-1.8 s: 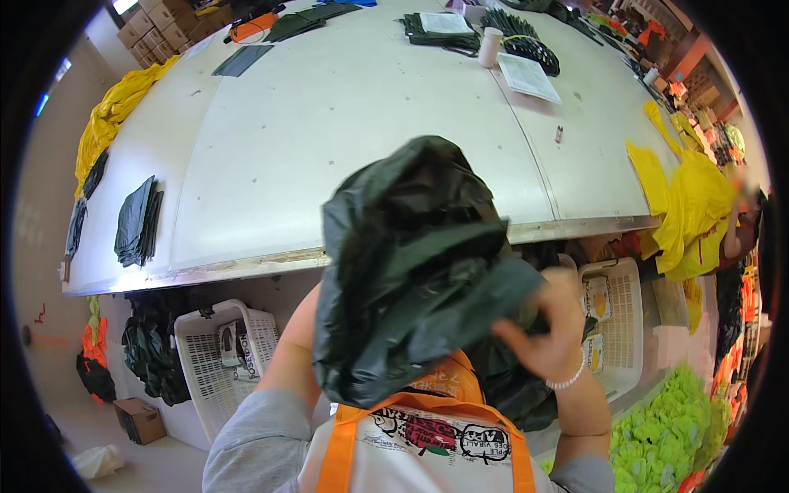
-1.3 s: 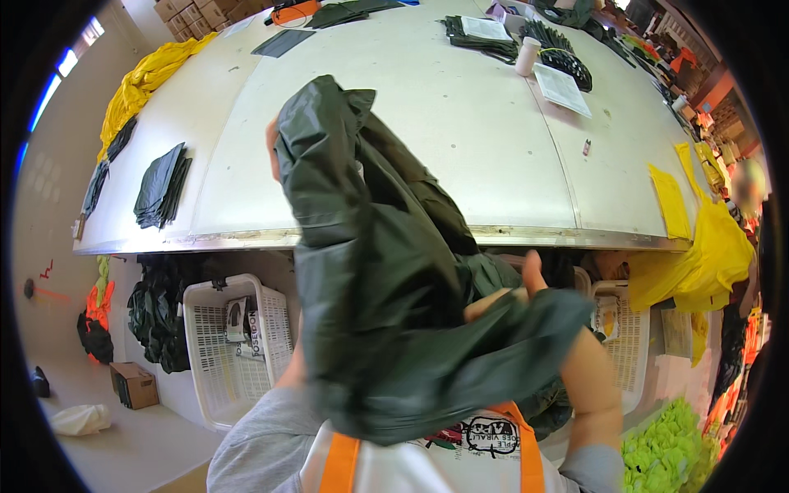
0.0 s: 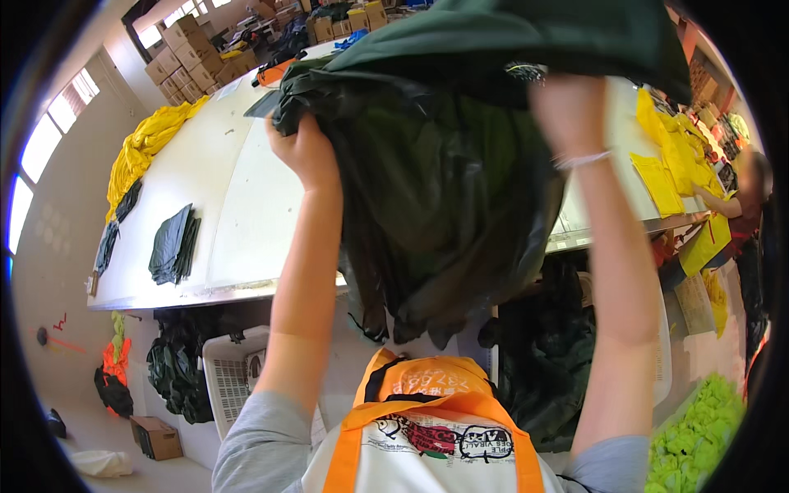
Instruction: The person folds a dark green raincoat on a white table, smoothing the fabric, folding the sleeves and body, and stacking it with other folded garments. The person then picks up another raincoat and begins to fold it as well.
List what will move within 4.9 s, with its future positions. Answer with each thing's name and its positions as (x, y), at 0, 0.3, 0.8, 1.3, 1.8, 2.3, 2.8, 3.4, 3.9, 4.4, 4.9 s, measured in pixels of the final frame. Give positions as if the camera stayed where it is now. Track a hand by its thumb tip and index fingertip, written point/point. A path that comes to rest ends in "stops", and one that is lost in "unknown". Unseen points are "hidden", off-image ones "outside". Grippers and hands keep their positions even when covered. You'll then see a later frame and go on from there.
dark green raincoat: (444, 173) (306, 237) (225, 205) (348, 180) (375, 214) (375, 196) (378, 225) (361, 200) (355, 195) (353, 186) (353, 173)
left hand: (292, 109)/(286, 106) (279, 217)/(262, 203) (119, 233)/(109, 233) (247, 134)/(255, 121) (320, 175)/(312, 176) (315, 158)/(305, 151) (346, 255)/(332, 233) (348, 215)/(347, 207) (375, 194)/(378, 194) (359, 171)/(366, 177) (323, 169)/(314, 149)
right hand: (520, 93)/(510, 67) (511, 232)/(489, 217) (692, 110)/(674, 76) (511, 96)/(513, 95) (447, 154)/(446, 151) (441, 140)/(452, 135) (506, 258)/(516, 251) (416, 176)/(418, 175) (408, 182)/(410, 190) (371, 204)/(375, 207) (424, 171)/(408, 168)

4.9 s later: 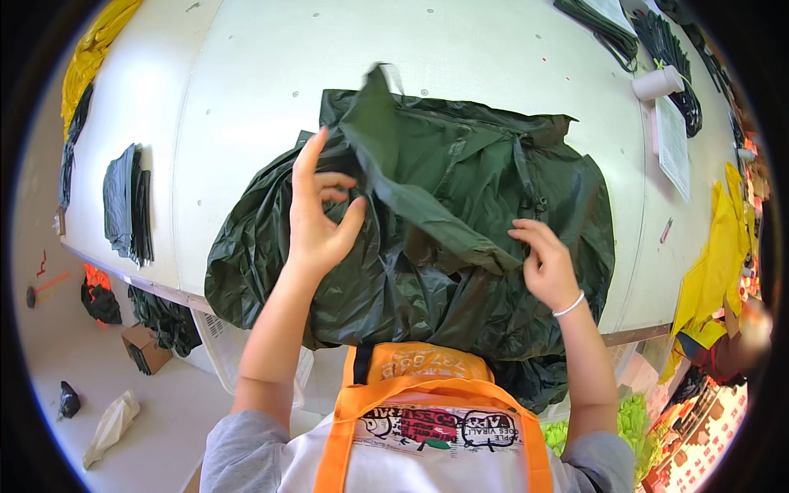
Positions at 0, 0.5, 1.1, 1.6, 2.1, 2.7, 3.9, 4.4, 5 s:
dark green raincoat: (419, 228) (427, 227) (431, 227) (433, 228) (435, 228) (409, 226) (433, 222) (433, 210) (403, 219)
small thread snips: (666, 230) (666, 230) (666, 230) (666, 230) (666, 230) (666, 230) (663, 234) (633, 208) (440, 110)
left hand: (353, 203)/(333, 145) (361, 166)/(342, 138) (423, 280)/(429, 278) (365, 150)/(350, 139) (354, 141)/(321, 149) (384, 191)/(378, 169) (336, 103)/(327, 96) (402, 123)/(402, 114) (406, 135)/(404, 128)
right hand: (537, 253)/(517, 234) (516, 223)/(548, 186) (584, 172)/(585, 171) (427, 257)/(430, 229) (433, 294)/(425, 278) (451, 223)/(451, 187) (659, 233)/(662, 237) (532, 129)/(519, 122) (429, 131)/(428, 124)

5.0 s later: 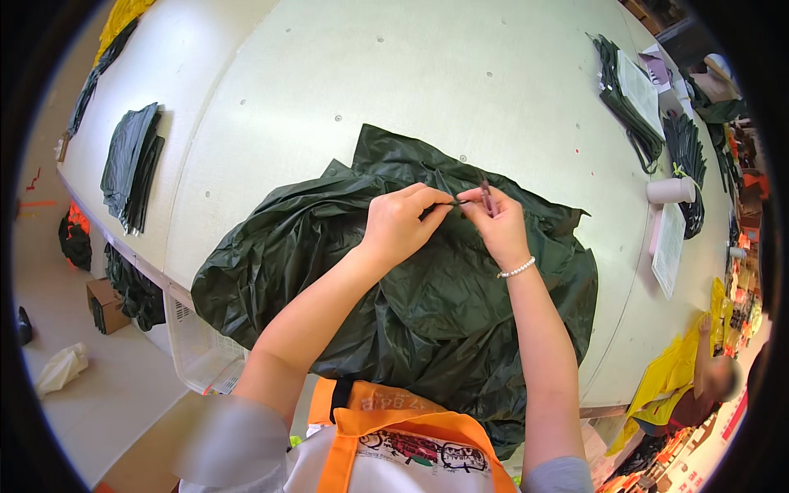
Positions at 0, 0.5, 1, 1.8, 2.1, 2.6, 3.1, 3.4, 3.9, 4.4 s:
dark green raincoat: (413, 277) (409, 275) (409, 275) (419, 274) (427, 284) (441, 286) (427, 286) (420, 286) (414, 287) (411, 290)
small thread snips: (487, 197) (470, 222) (472, 218) (593, 256) (595, 287) (596, 326) stops
left hand: (444, 205)/(444, 198) (440, 200)/(440, 195) (438, 202)/(435, 195) (316, 151)/(310, 144) (359, 233)/(343, 231) (368, 222)/(359, 198) (429, 270)/(460, 250) (446, 284)/(451, 262) (420, 305)/(423, 292) (434, 293)/(443, 280)
right hand: (463, 204)/(463, 197) (445, 219)/(442, 216) (471, 213)/(464, 221) (588, 258)/(591, 262) (600, 307)/(612, 308) (556, 277)/(564, 265) (456, 295)/(458, 278) (446, 324)/(454, 314) (463, 285)/(473, 267) (453, 259)/(461, 256)

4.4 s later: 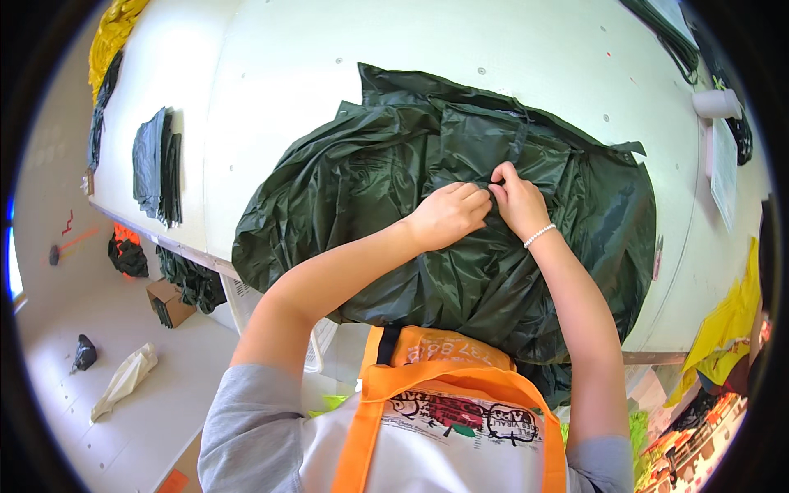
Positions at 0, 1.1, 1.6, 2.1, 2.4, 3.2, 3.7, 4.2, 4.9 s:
dark green raincoat: (450, 222) (461, 219) (463, 219) (469, 222) (469, 214) (473, 205) (470, 204) (477, 205) (499, 209)
left hand: (476, 223)/(483, 207) (477, 175)/(493, 157) (477, 173)/(492, 159) (488, 157)/(495, 137) (482, 124)/(486, 107) (465, 63)/(459, 62) (430, 76)/(440, 67) (536, 133)/(549, 96) (577, 130)/(571, 114)
right hand: (493, 183)/(500, 179) (507, 160)/(515, 148) (513, 132)/(514, 117) (506, 152)/(505, 141) (507, 141)/(510, 122) (508, 133)/(508, 122) (513, 92)/(522, 93) (561, 119)/(556, 89) (587, 131)/(591, 124)

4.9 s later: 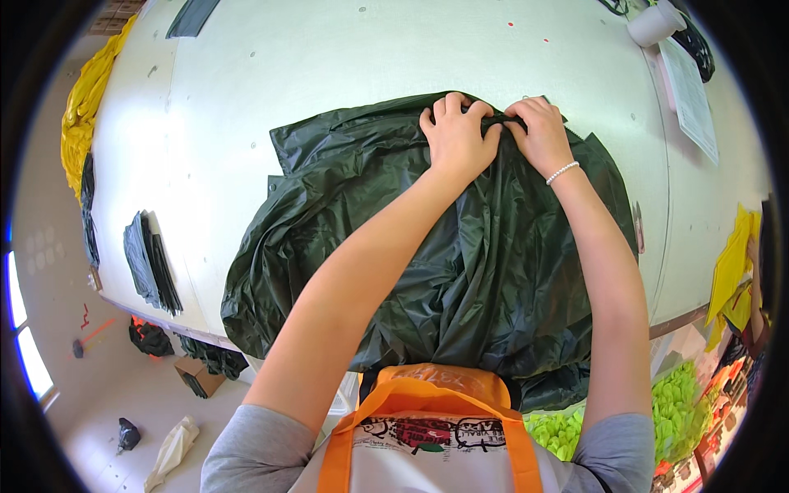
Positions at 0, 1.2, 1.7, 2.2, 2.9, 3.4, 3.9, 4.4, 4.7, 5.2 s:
dark green raincoat: (438, 240) (446, 248) (417, 264) (396, 278) (325, 321) (323, 334) stops
small thread snips: (639, 228) (639, 224) (596, 165) (334, 191) (259, 230) (239, 277) (244, 263) (247, 250) (248, 267) (253, 260)
left hand: (496, 128)/(484, 113) (303, 189)/(288, 201) (321, 214)/(306, 222) (332, 229)/(327, 225) (271, 253)/(283, 236) (282, 257)/(283, 239) (285, 256)/(285, 240) (283, 251)/(282, 240) (285, 253)/(278, 241) (271, 252)/(277, 238)
right hand: (511, 123)/(512, 114) (648, 233)/(655, 224) (620, 170)/(615, 156) (395, 185)/(379, 168) (311, 204)/(291, 188) (278, 254)/(278, 231) (273, 249)/(286, 230) (282, 225)/(295, 221) (274, 240)/(278, 232) (289, 235)/(303, 214)

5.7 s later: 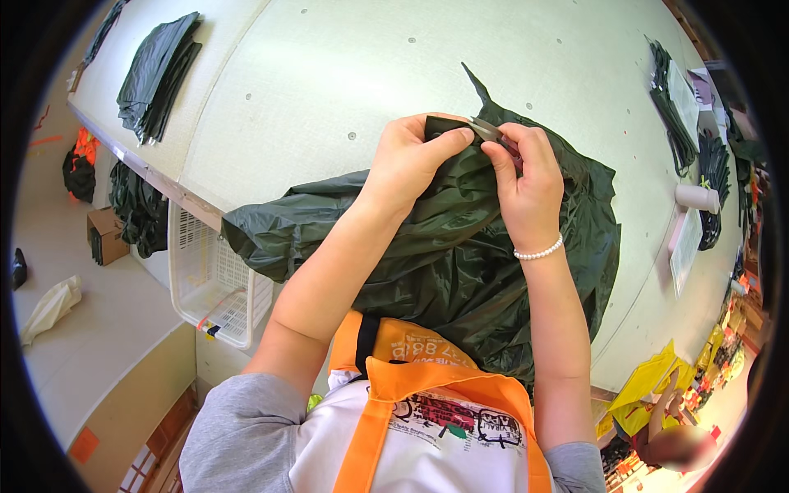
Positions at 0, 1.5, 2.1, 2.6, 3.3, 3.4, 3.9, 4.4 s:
dark green raincoat: (444, 246) (445, 262) (445, 262) (461, 256) (515, 242) (519, 240) (571, 268) (531, 232)
small thread snips: (493, 134) (505, 150) (504, 148) (501, 150) (605, 206) (607, 208) (623, 260) (629, 301)
left hand: (468, 135)/(471, 128) (474, 149)/(472, 146) (479, 150)/(471, 140) (475, 149)/(469, 140) (589, 186)/(597, 155) (603, 198)/(615, 157) (604, 219)/(614, 222) (556, 251)/(561, 210)
right hand: (485, 143)/(504, 135) (509, 167)/(523, 155) (507, 165)/(523, 146) (505, 163)/(520, 152) (598, 209)/(606, 207) (599, 210)/(604, 211) (619, 253)/(628, 255) (628, 303)/(626, 308)

